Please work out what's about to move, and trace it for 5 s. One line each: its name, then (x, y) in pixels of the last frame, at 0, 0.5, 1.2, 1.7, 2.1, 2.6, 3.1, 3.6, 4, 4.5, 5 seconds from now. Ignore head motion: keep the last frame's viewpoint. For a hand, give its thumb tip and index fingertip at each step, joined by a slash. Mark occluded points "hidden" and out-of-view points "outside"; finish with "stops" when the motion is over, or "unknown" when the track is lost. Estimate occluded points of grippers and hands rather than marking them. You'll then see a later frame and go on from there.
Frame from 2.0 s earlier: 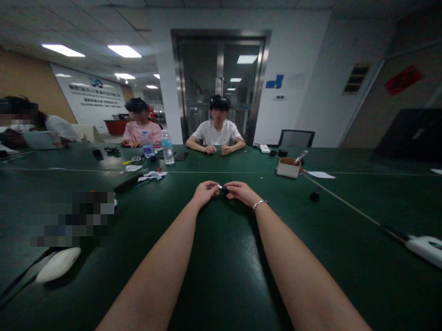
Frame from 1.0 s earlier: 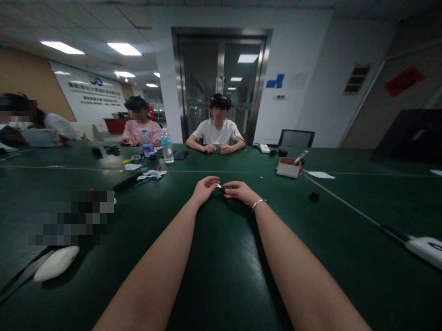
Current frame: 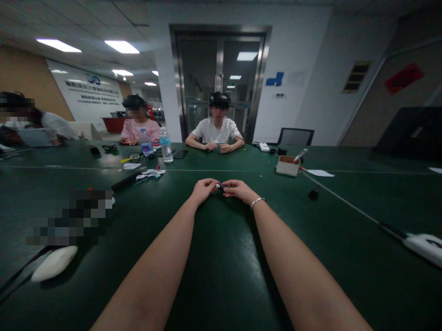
left hand: (219, 182)/(220, 183) (218, 182)/(218, 187) (219, 182)/(216, 192) (219, 181)/(216, 191) (217, 180)/(219, 179) (219, 184)/(222, 182) (219, 183)/(217, 184) (215, 180)/(210, 189) (214, 180)/(212, 191) (211, 177)/(214, 180) (219, 185)/(223, 180)

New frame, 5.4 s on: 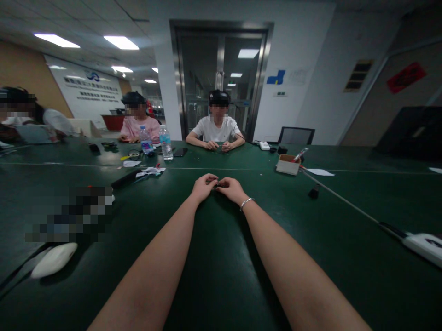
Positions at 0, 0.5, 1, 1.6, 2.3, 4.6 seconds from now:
left hand: (217, 182)/(218, 179) (216, 181)/(215, 181) (216, 182)/(218, 179) (216, 180)/(211, 186) (212, 176)/(213, 181) (139, 178)/(135, 183)

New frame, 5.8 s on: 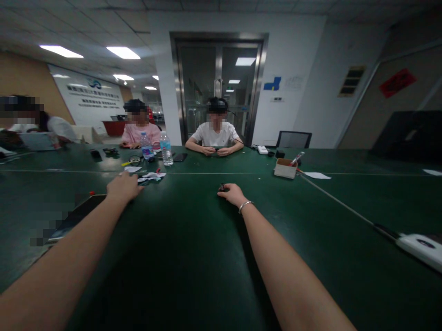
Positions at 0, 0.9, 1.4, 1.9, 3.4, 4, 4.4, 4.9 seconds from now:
left hand: (146, 187)/(138, 181) (216, 192)/(218, 190) (216, 188)/(217, 191) (217, 185)/(215, 195) (217, 190)/(216, 190) (212, 183)/(211, 192) (212, 183)/(211, 194) (216, 186)/(216, 186)
right hand: (218, 193)/(219, 190) (222, 195)/(219, 190) (222, 192)/(220, 188) (222, 193)/(220, 187) (223, 187)/(223, 189) (218, 188)/(220, 187) (218, 189)/(220, 186) (222, 184)/(224, 188)

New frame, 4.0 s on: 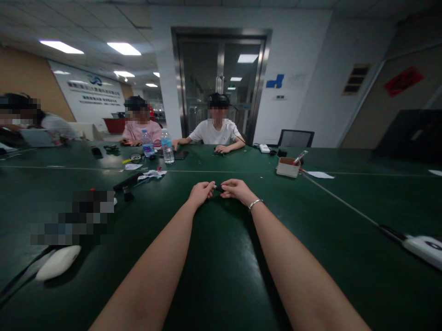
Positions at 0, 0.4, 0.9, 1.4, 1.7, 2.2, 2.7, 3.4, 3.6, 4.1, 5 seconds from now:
left hand: (214, 182)/(213, 191) (214, 182)/(213, 192) (219, 185)/(218, 185) (219, 186)/(219, 183) (219, 185)/(219, 184) (218, 185)/(220, 187) (217, 185)/(219, 186) (216, 184)/(219, 186) (216, 185)/(219, 186) (216, 186)/(220, 186) (220, 190)/(219, 183)

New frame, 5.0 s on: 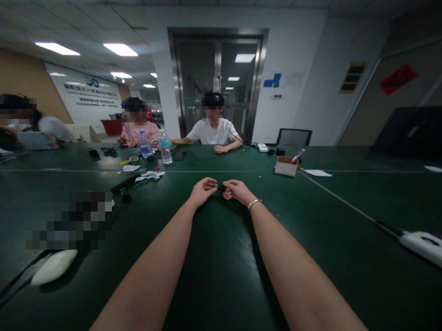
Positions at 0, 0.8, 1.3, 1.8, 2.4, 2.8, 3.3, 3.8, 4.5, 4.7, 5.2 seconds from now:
left hand: (218, 189)/(217, 183) (215, 187)/(214, 182) (215, 187)/(215, 182) (215, 186)/(215, 182) (215, 186)/(215, 182) (214, 185)/(214, 181) (215, 181)/(213, 185) (215, 184)/(213, 183) (215, 187)/(215, 182) (215, 186)/(215, 184) (215, 182)/(214, 183)
right hand: (223, 183)/(223, 185) (223, 188)/(224, 175) (221, 184)/(223, 177) (222, 182)/(222, 179) (223, 181)/(220, 181) (222, 182)/(221, 181) (221, 193)/(219, 186) (221, 191)/(220, 187) (221, 191)/(221, 187) (220, 192)/(221, 187) (217, 193)/(216, 187)

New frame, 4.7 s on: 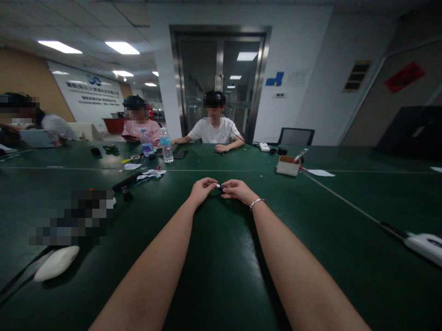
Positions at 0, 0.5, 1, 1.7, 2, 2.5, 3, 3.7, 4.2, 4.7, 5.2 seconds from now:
left hand: (217, 185)/(217, 183) (216, 181)/(215, 182) (215, 181)/(219, 181) (217, 184)/(216, 182) (214, 183)/(218, 182) (216, 183)/(216, 187) (216, 182)/(212, 193) (216, 184)/(214, 192) (215, 186)/(217, 181) (216, 186)/(217, 183) (215, 183)/(213, 192)

